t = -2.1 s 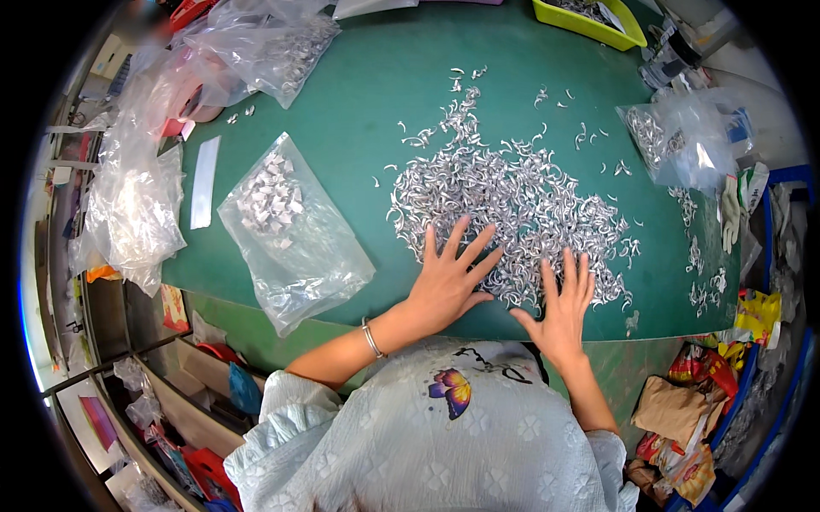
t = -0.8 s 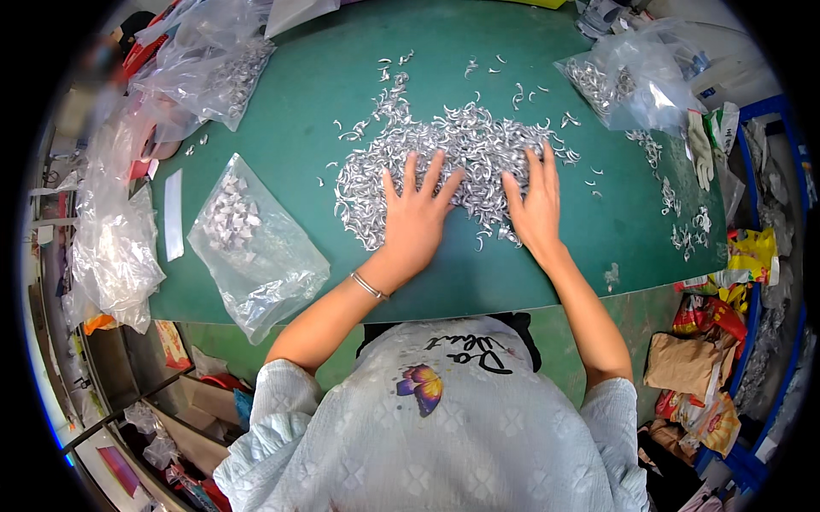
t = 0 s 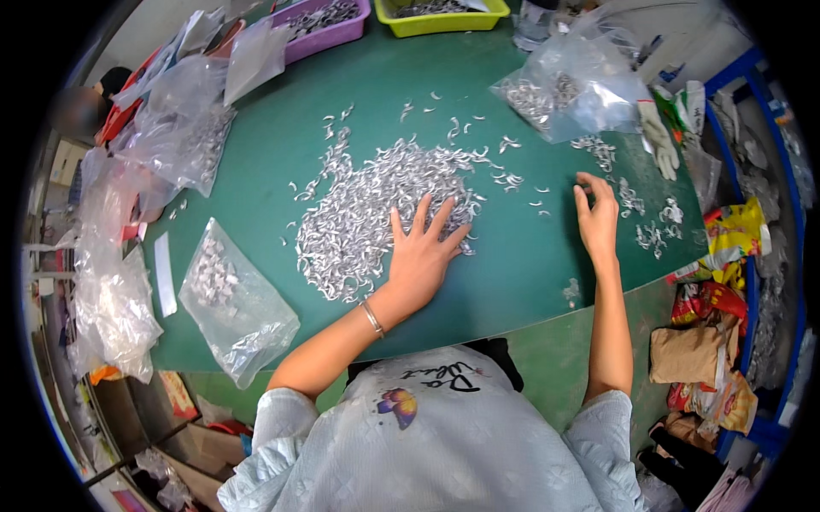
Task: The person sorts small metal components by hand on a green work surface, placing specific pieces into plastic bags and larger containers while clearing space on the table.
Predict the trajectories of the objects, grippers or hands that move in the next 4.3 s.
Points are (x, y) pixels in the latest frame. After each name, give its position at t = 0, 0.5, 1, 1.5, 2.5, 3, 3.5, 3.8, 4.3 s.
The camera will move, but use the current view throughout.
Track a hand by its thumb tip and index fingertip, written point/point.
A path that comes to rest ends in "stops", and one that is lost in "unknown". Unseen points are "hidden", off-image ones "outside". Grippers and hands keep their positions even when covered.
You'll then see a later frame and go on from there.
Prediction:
large pile of curved silver metal pieces: (378, 211) (371, 209) (378, 191) stops
left hand: (455, 251)/(466, 225) (442, 212)/(450, 186) (457, 311)/(462, 291) (438, 314)/(444, 298) (443, 301)/(453, 284) (563, 160)/(583, 142) (570, 152)/(588, 147) (569, 151)/(578, 145) (570, 149)/(574, 145)
right hand: (577, 189)/(579, 177) (478, 241)/(480, 235) (482, 265)/(489, 254) (479, 265)/(484, 254) (591, 161)/(613, 144) (588, 173)/(599, 151) (595, 170)/(600, 157) (596, 165)/(600, 154) (601, 165)/(602, 162)

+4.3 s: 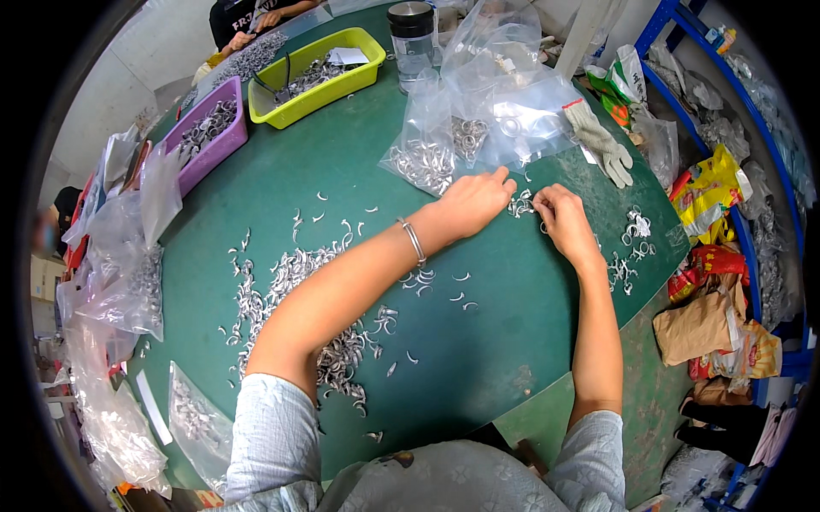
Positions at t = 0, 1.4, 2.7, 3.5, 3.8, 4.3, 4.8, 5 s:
bunch of silver metal rings: (623, 269) (623, 269) (623, 269) (623, 269) (623, 269) (623, 269) (596, 247) (600, 245)
small cluster of curved silver metal pieces: (520, 204) (482, 275) (482, 275) (494, 279) (480, 264) (495, 279) (480, 311) (482, 311)
left hand: (495, 200)/(500, 193) (479, 221)/(502, 205) (464, 205)/(474, 179) (481, 277)/(500, 254) (509, 302)/(530, 274) (479, 306)/(507, 290) (471, 314)/(492, 299) (480, 302)/(498, 287)
right hand: (537, 205)/(538, 200) (527, 222)/(529, 209) (510, 241)/(498, 223) (567, 205)/(568, 200) (567, 183)/(567, 172) (531, 311)/(534, 306) (583, 244)/(591, 233) (588, 245)/(597, 238)

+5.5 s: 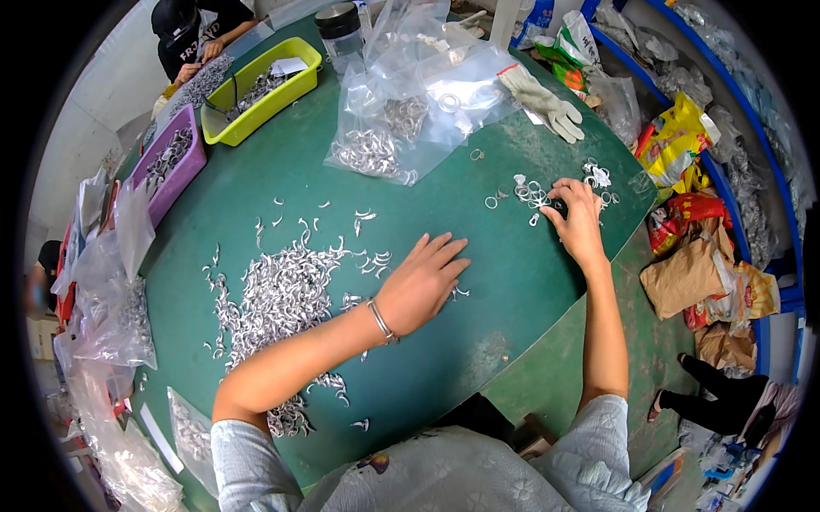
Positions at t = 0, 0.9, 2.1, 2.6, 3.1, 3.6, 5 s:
bunch of silver metal rings: (557, 206) (622, 272) (618, 221) (593, 227) (646, 267) outside (406, 505)
small cluster of curved silver metal pieces: (446, 284) (407, 276) (381, 288) stops
left hand: (451, 282)/(466, 260) (422, 318)/(434, 292) (390, 378)/(387, 341) (380, 427)/(375, 403) (382, 443)/(380, 423) (424, 419)/(464, 417) (434, 404)/(455, 402)
right hand: (545, 210)/(552, 196) (620, 249)/(612, 244) (609, 189)/(599, 180) (556, 211)/(566, 205) (642, 221)/(630, 217) (438, 448)/(435, 428) (591, 208)/(597, 201)

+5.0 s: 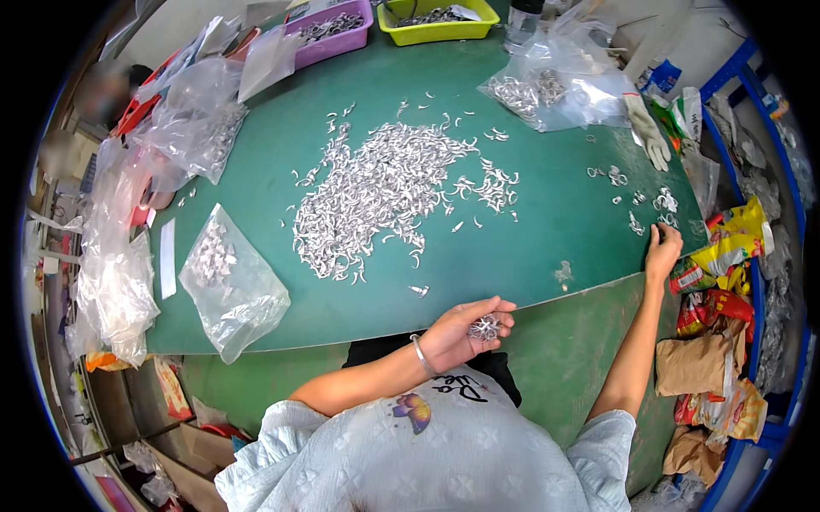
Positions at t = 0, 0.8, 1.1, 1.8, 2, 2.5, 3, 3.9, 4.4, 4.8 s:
bunch of silver metal rings: (484, 328) (482, 279) (520, 233) (717, 219) (752, 294) (769, 409) (741, 486) hidden hidden hidden
left hand: (494, 301)/(509, 310) (466, 267)/(502, 257) (495, 237)/(525, 231) (666, 221)/(675, 226) (715, 301)/(710, 289) (742, 404)/(742, 395) (724, 480)/(718, 484) outside unknown
right hand: (655, 227)/(661, 225) (492, 302)/(500, 280) (530, 270)/(535, 260) (681, 273)/(677, 270) (702, 319)/(699, 316) (731, 405)/(730, 404) (716, 487)/(715, 489) unknown

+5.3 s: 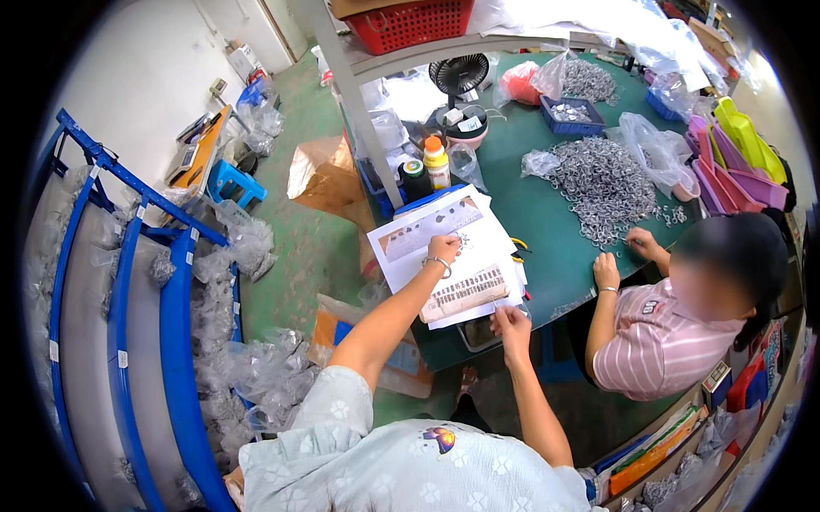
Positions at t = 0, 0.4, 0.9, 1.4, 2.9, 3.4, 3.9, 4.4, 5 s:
left hand: (458, 242)/(458, 241) (441, 248)/(439, 243) (457, 314)/(458, 311) (494, 454)/(505, 468) unknown
right hand: (495, 310)/(493, 313) (474, 258)/(475, 262) (477, 279)/(478, 271) (492, 448)/(493, 435) outside unknown

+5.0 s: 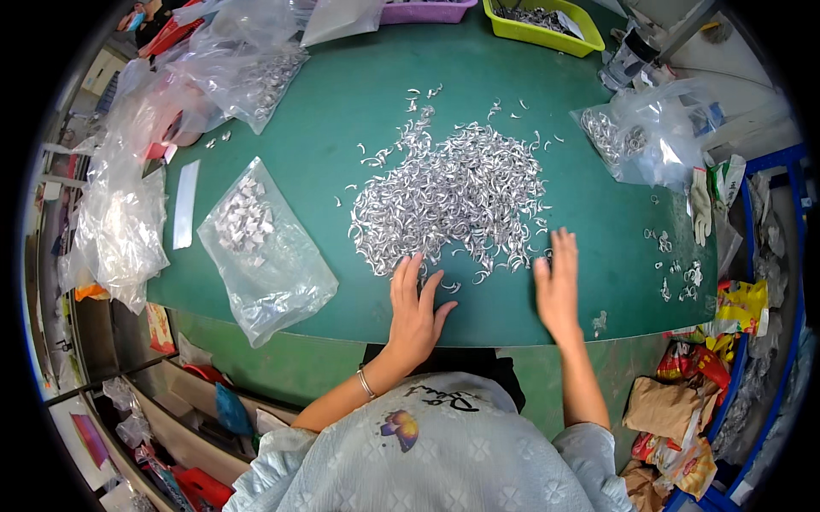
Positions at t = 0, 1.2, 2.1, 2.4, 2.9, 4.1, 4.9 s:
left hand: (448, 304)/(440, 272) (430, 276)/(445, 262) (479, 307)/(480, 287) (487, 317)/(489, 293) (467, 294)/(476, 273) (472, 295)/(482, 277) (502, 290)/(517, 265)
right hand: (535, 259)/(555, 232) (506, 275)/(512, 267) (532, 280)/(535, 267) (518, 301)/(521, 293) (504, 302)/(510, 294) (574, 284)/(577, 278) (589, 277)/(601, 265)

